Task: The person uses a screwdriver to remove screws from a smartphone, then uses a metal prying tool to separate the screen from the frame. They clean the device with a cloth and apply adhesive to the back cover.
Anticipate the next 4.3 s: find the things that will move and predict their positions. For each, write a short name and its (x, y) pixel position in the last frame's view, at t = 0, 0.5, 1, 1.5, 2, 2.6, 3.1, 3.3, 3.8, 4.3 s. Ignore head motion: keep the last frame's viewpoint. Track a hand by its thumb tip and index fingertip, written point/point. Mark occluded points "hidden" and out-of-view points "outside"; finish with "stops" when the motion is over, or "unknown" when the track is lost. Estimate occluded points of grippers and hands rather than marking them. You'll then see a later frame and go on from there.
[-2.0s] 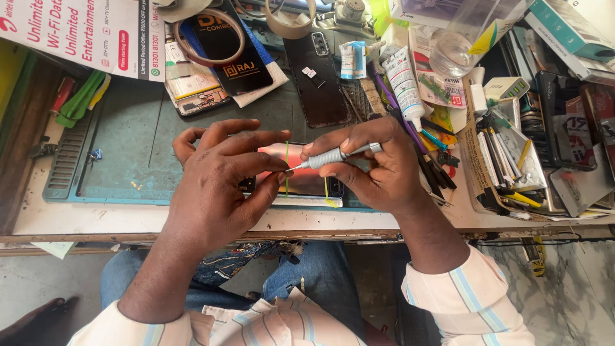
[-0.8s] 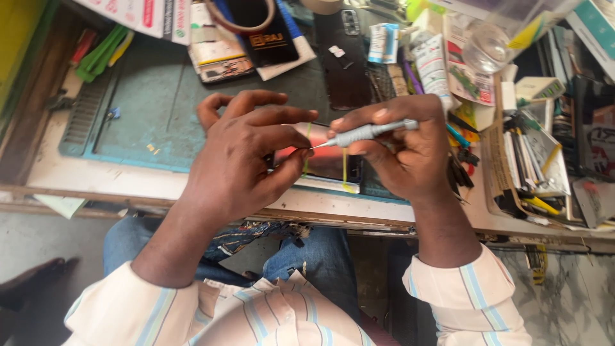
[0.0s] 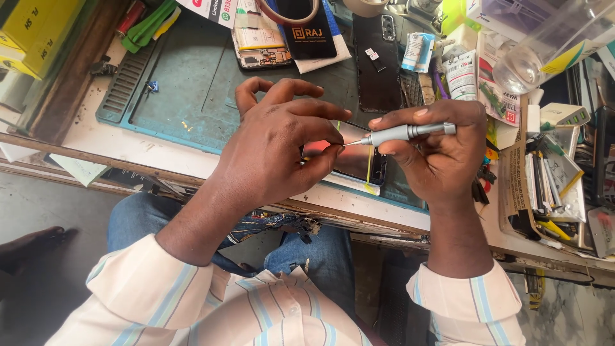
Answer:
gray precision screwdriver: (400, 134) (400, 131) (394, 130) (399, 131) (470, 127) (459, 134) (463, 137) (464, 135) (446, 128) (432, 120)
left hand: (332, 150)/(330, 150) (333, 146)/(334, 145) (341, 153)/(335, 148) (346, 154)/(346, 146) (360, 177)/(349, 98) (362, 178)/(358, 102) (361, 178)/(359, 106) (362, 178)/(361, 105) (359, 180)/(353, 106) (359, 179)/(349, 110)
right hand: (389, 145)/(427, 114) (393, 139)/(423, 102) (382, 149)/(415, 93) (393, 148)/(421, 91) (453, 138)/(499, 92) (443, 144)/(482, 101) (444, 147)/(488, 105) (445, 144)/(493, 102) (424, 138)/(469, 95) (416, 134)/(449, 83)

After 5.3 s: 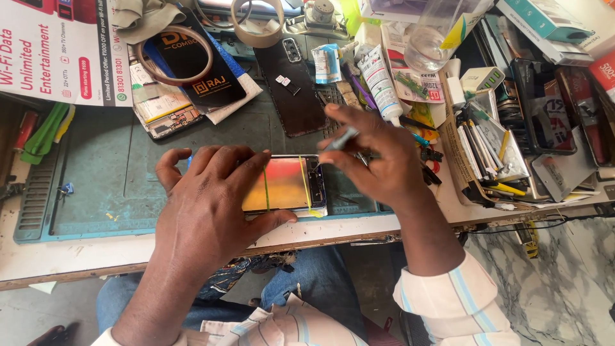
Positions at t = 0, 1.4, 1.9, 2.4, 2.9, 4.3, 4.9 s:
gray precision screwdriver: (338, 143) (406, 117) (346, 161) (350, 156) (347, 157) (349, 157) (320, 173)
left hand: (292, 222)/(262, 157) (288, 217)/(260, 156) (288, 220)/(259, 157) (289, 221)/(258, 159) (288, 221)/(256, 158) (291, 223)/(258, 160) (272, 208)/(276, 196)
right hand: (326, 151)/(333, 105) (409, 125)/(440, 67) (337, 173)/(342, 122) (339, 165)/(350, 116) (337, 167)/(346, 118) (338, 164)/(350, 120) (322, 184)/(340, 157)

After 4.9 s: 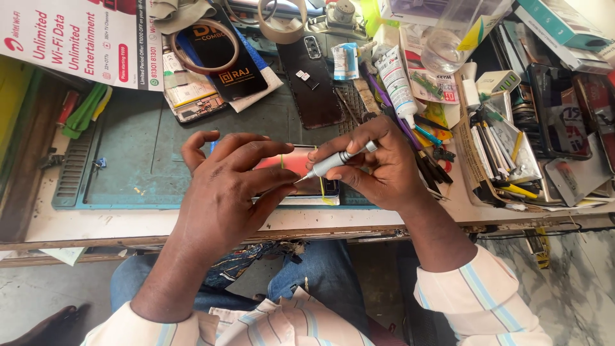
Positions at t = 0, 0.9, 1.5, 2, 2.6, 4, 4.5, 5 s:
gray precision screwdriver: (336, 161) (340, 161) (340, 160) (340, 162) (339, 164) (358, 171) (358, 177) (358, 178)
left hand: (289, 191)/(293, 180) (285, 184)/(293, 178) (284, 181)/(292, 172) (281, 180)/(294, 171) (286, 180)/(292, 173) (301, 206)/(280, 144) (299, 207)/(278, 147) (296, 208)/(278, 145)
right hand: (337, 172)/(356, 146) (341, 170)/(362, 147) (341, 171)/(361, 150) (342, 172)/(362, 153) (338, 175)/(360, 157) (348, 182)/(353, 147) (345, 194)/(354, 149) (345, 193)/(357, 147)

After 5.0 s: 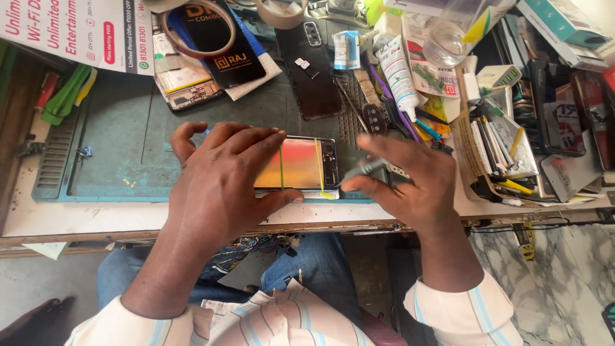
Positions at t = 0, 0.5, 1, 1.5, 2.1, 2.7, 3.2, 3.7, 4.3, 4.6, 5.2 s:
gray precision screwdriver: (363, 169) (368, 167) (404, 143) (409, 147) (361, 234) (335, 254) (331, 251) (287, 213) (186, 108) (186, 106) (173, 106)
left hand: (297, 198)/(280, 132) (294, 196)/(278, 137) (327, 184)/(321, 184) (336, 178)/(334, 170) (297, 265)/(290, 260) (282, 250)/(286, 252) (286, 252)/(285, 253) (251, 244)/(238, 200) (219, 193)/(189, 184) stops
right hand: (348, 184)/(364, 137) (358, 177)/(374, 132) (393, 142)/(434, 100) (399, 143)/(442, 108) (363, 237)/(409, 192) (341, 258)/(377, 214) (338, 255)/(367, 210) (306, 212)/(328, 156) (213, 123)/(193, 61) (209, 126)/(182, 67) (198, 129)/(160, 55)

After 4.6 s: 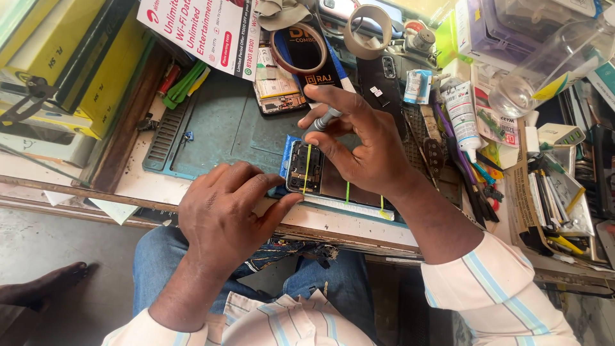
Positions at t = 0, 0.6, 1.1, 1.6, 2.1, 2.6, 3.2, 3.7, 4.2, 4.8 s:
gray precision screwdriver: (324, 121) (313, 119) (320, 117) (317, 120) (317, 121) (318, 121) (428, 127) stops
opened smartphone with green rubber bands: (341, 176) (341, 176) (341, 176) (341, 176) (341, 176) (341, 176) (341, 176) (340, 174) (431, 121) (497, 107)
left hand: (300, 199)/(275, 184) (299, 198)/(275, 186) (300, 197)/(275, 186) (299, 196)/(274, 186) (297, 197)/(275, 185) (297, 198)/(273, 188) (295, 196)/(274, 185) (293, 195)/(273, 182) (289, 194)/(272, 182) (288, 192)/(273, 181)
right hand: (309, 138)/(311, 89) (300, 139)/(296, 77) (298, 140)/(301, 80) (300, 140)/(297, 81) (296, 148)/(302, 90) (298, 140)/(307, 90) (422, 113)/(451, 86) (348, 222)/(346, 137) (459, 167)/(423, 98) (545, 125)/(485, 85)

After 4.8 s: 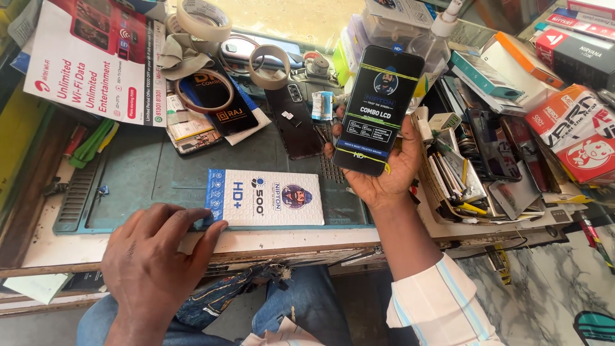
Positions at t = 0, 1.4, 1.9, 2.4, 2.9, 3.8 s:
opened smartphone with green rubber bands: (379, 110) (386, 110) (346, 121) (255, 194) (269, 201) (269, 201)
left hand: (219, 224)/(202, 217) (220, 225)/(201, 218) (223, 223)/(204, 213) (226, 233)/(203, 229) (219, 230)/(197, 231) (237, 242)/(223, 163)
right hand: (411, 116)/(361, 95) (419, 119)/(366, 100) (334, 153)/(335, 118) (250, 231)/(251, 168) (279, 235)/(273, 163) (407, 179)/(406, 167)

